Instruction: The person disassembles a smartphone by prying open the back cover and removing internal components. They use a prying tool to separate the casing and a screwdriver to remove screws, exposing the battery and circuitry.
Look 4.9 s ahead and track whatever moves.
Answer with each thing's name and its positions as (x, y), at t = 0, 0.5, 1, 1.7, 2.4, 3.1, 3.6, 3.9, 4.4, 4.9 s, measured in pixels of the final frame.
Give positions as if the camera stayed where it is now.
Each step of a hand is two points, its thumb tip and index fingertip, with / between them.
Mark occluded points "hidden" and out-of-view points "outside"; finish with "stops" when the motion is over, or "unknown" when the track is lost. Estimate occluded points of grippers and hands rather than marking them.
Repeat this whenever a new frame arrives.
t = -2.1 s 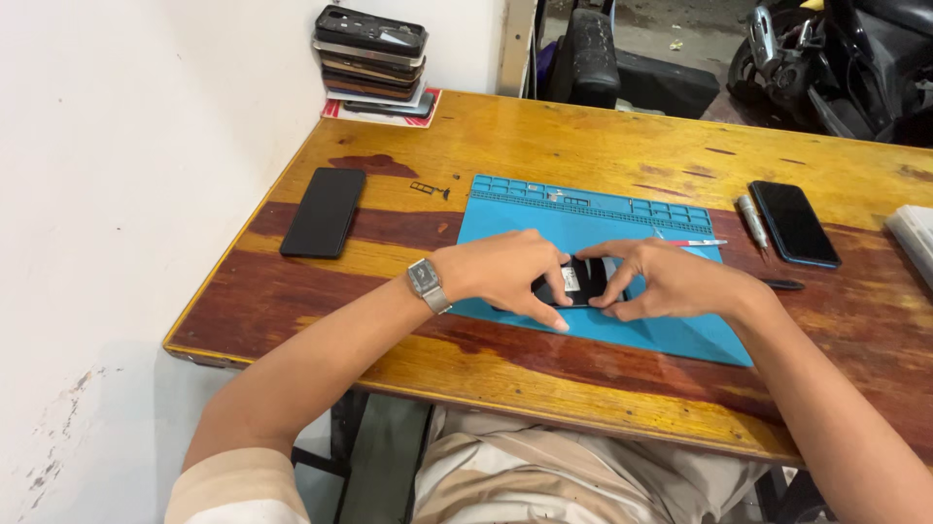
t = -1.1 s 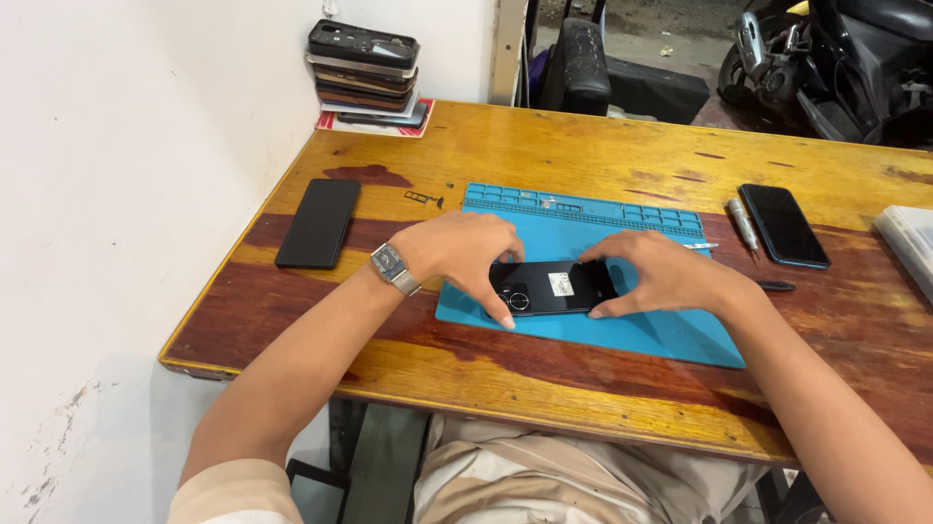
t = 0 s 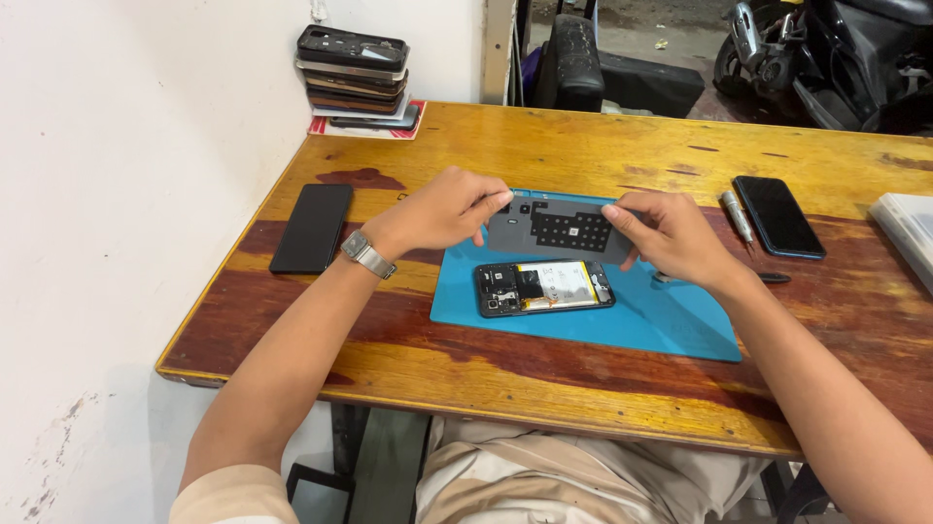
black phone back cover with white sticker: (554, 230) (534, 274) (539, 285) (513, 242) (448, 233) (483, 224) stops
black smartphone body: (544, 287) (544, 287) (542, 291) (508, 251) (450, 240) (500, 224) stops
blue smartphone: (778, 217) (778, 217) (778, 217) (773, 210) (787, 196) (571, 252) (586, 263) (580, 289) (577, 288) (583, 241)
left hand: (511, 199)/(499, 216) (500, 203)/(489, 223) (498, 327)/(502, 259) (473, 285)/(443, 247) (443, 266)/(399, 238) (520, 248)/(524, 220) (519, 276)/(512, 256) (512, 321)/(523, 276) (511, 321)/(524, 271) (526, 251)/(491, 244)
right hand: (607, 213)/(601, 227) (592, 294)/(570, 272) (599, 316)/(572, 283) (745, 222)/(801, 213) (750, 213)/(820, 200) (589, 289)/(560, 217) (592, 300)/(595, 265) (594, 333)/(590, 285) (595, 332)/(589, 283) (603, 251)/(602, 236)

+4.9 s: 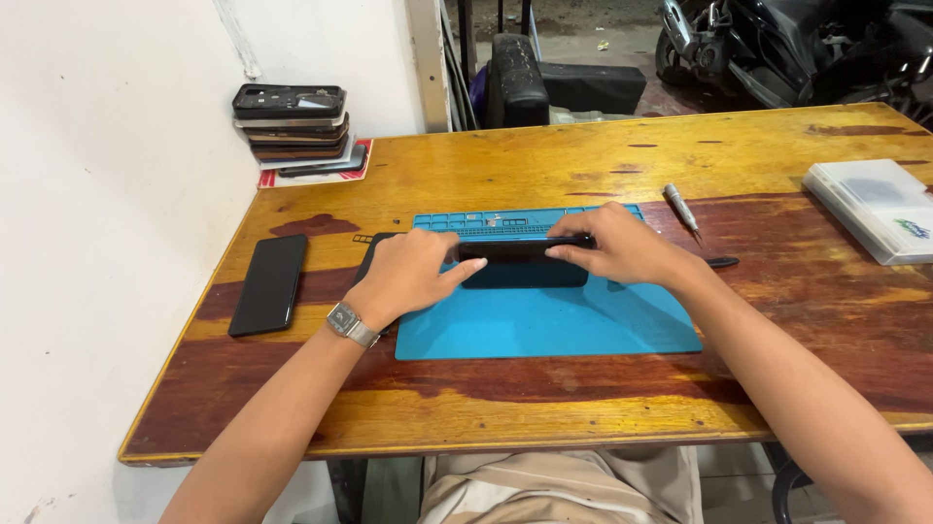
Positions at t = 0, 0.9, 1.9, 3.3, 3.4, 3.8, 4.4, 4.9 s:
blue smartphone: (522, 253) (492, 253) (514, 265) (503, 269) (503, 267) (506, 265) (502, 265) (496, 265)
red-handled metal pry tool: (625, 238) (625, 238) (610, 239) (589, 221) (597, 223) (619, 224) (605, 224) (602, 214)
left hand: (479, 269)/(446, 266) (481, 224)/(498, 235) (464, 216)/(539, 240) (463, 221)/(539, 242) (460, 221)/(537, 241) (454, 219)/(536, 240) (451, 222)/(531, 238) (455, 223)/(527, 242)
right hand: (553, 257)/(551, 241) (612, 222)/(608, 211) (632, 241)/(612, 229) (592, 206)/(597, 201) (591, 208)/(596, 204) (609, 218)/(562, 195) (574, 211)/(549, 204) (591, 198)/(584, 253)

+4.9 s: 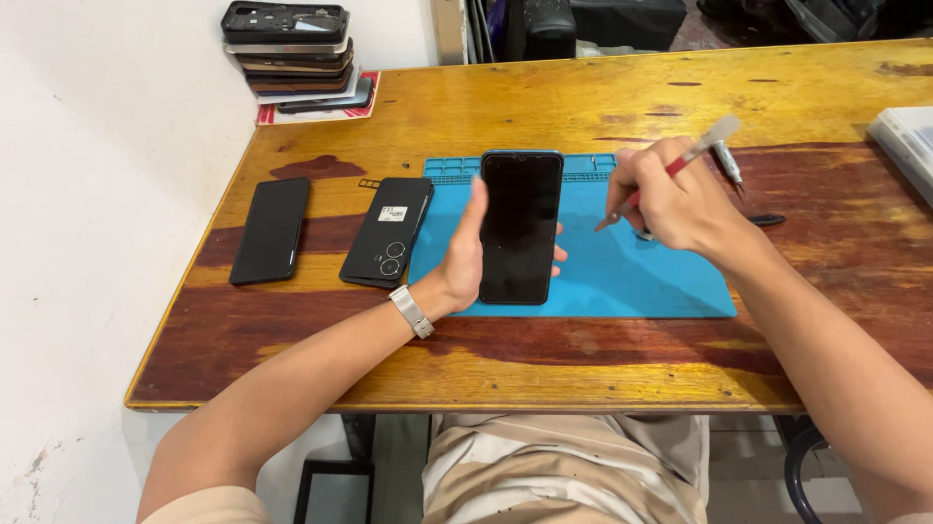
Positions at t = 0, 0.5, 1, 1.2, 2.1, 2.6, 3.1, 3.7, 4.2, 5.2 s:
blue smartphone: (519, 227) (503, 233) (503, 230) (505, 231) (501, 218) stops
red-handled metal pry tool: (671, 170) (632, 215) (616, 246) (614, 245) (610, 234) (612, 239) (609, 240) (587, 258) (590, 261) (580, 264)
left hand: (474, 176)/(553, 201) (514, 195)/(521, 211) (510, 191)/(522, 202) (512, 193)/(520, 200) (519, 192)/(517, 182) (518, 188)/(516, 184) (518, 188)/(516, 186) (519, 190)/(516, 186) (523, 192)/(521, 190) (518, 187)/(514, 183)
right hand: (630, 153)/(615, 215) (572, 187)/(553, 169) (562, 208)/(547, 186) (559, 208)/(548, 191) (559, 200)/(560, 201) (557, 219)/(559, 222) (557, 212)/(559, 212) (550, 224)/(559, 211) (554, 222)/(564, 209) (547, 225)/(560, 216)

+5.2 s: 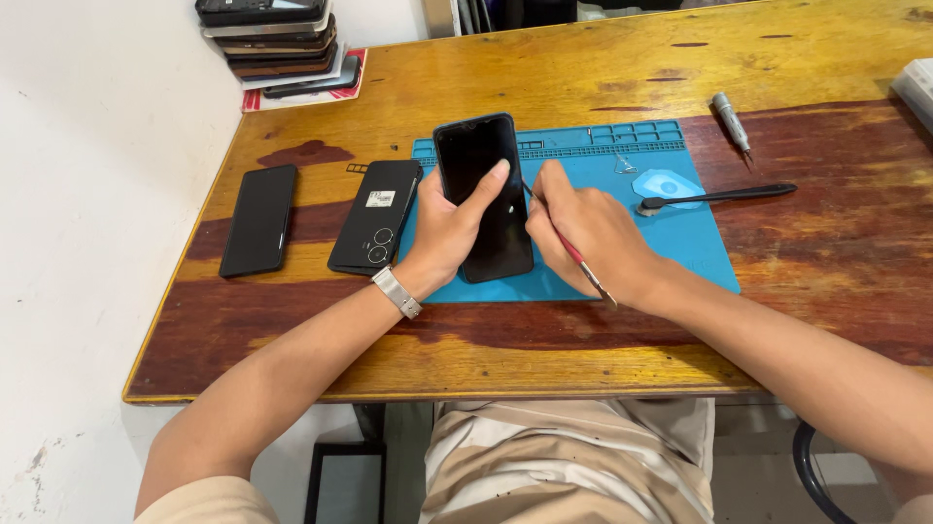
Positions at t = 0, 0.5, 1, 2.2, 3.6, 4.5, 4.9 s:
blue smartphone: (485, 198) (478, 199) (477, 198) (477, 206) (486, 220) (466, 207) (467, 219)
red-handled metal pry tool: (570, 247) (564, 252) (602, 207) (602, 193) (619, 173) (585, 235) (580, 272)
left hand: (502, 169)/(500, 165) (491, 163)/(490, 164) (491, 164)/(491, 166) (473, 160)/(498, 167) (509, 198)/(509, 193) (460, 159)/(477, 178) (469, 173)/(464, 170)
right hand: (534, 208)/(547, 198) (527, 222)/(538, 213) (541, 204)/(546, 217) (538, 214)/(540, 222) (557, 172)/(557, 189) (512, 244)/(525, 256) (505, 259)/(537, 286)

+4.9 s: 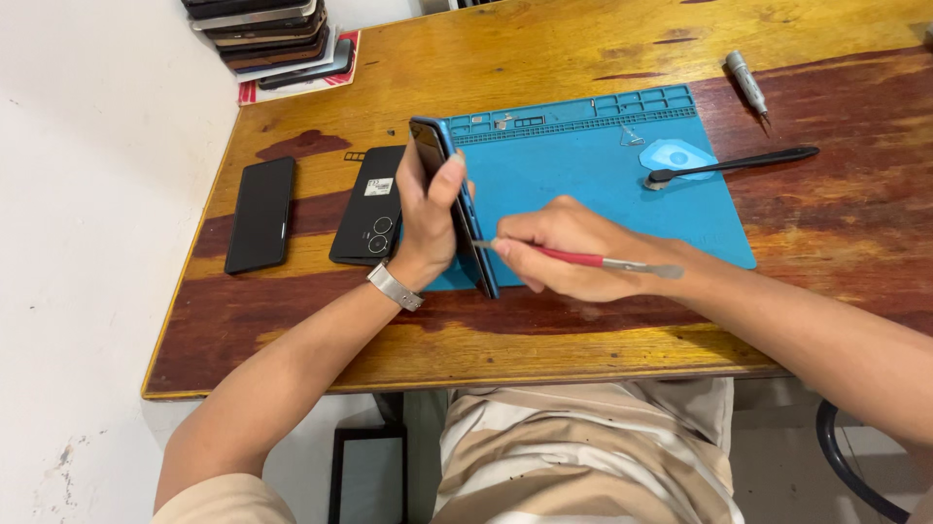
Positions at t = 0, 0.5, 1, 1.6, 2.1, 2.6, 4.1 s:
blue smartphone: (459, 208) (452, 215) (449, 214) (445, 203) (445, 204) (446, 205) (489, 205)
red-handled metal pry tool: (577, 258) (565, 278) (564, 277) (556, 271) (560, 274) (565, 273) (631, 182)
left hand: (457, 160)/(453, 157) (445, 171)/(453, 164) (436, 161)/(448, 163) (421, 139)/(439, 160) (422, 142)/(442, 161) (425, 140)/(442, 161) (531, 214)/(486, 133)
right hand: (498, 248)/(533, 274) (488, 270)/(522, 278) (489, 273)/(527, 287) (481, 258)/(506, 290) (483, 269)/(516, 302) (488, 282)/(530, 306) (545, 149)/(545, 197)

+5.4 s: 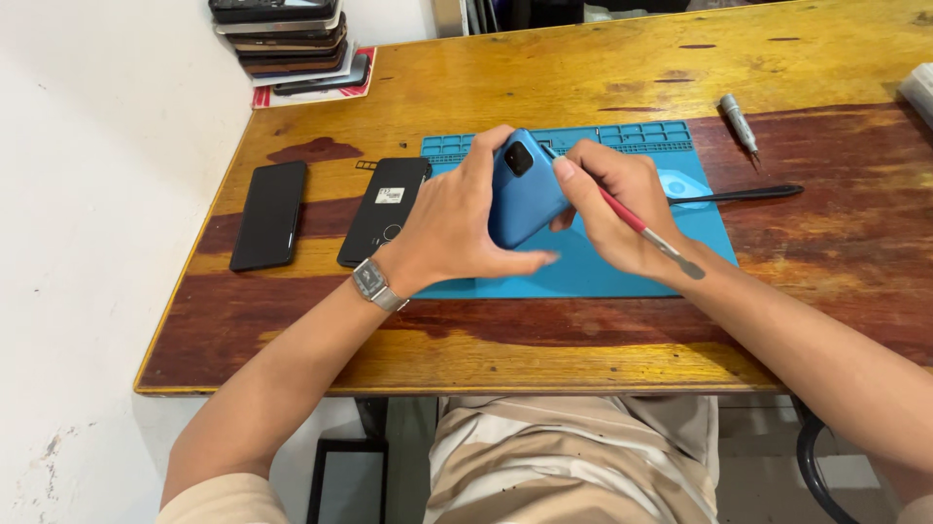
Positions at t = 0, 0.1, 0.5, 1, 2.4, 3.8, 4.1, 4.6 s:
blue smartphone: (525, 189) (525, 188) (533, 200) (543, 211) (519, 195) (508, 209) stops
red-handled metal pry tool: (624, 214) (633, 212) (641, 203) (657, 210) (654, 229) (636, 234) (629, 236) (646, 217)
left hand: (546, 254)/(511, 131) (542, 231)/(510, 125) (549, 240)/(522, 138) (552, 246)/(536, 152) (529, 228)/(509, 137) (542, 220)/(515, 130) (536, 198)/(504, 131) (514, 173)/(492, 139)
right hand: (559, 165)/(563, 196) (565, 161)/(562, 195) (578, 150)/(570, 179) (583, 165)/(583, 189) (580, 195)/(609, 212) (563, 190)/(562, 207) (556, 194)/(565, 213) (577, 165)/(551, 171)

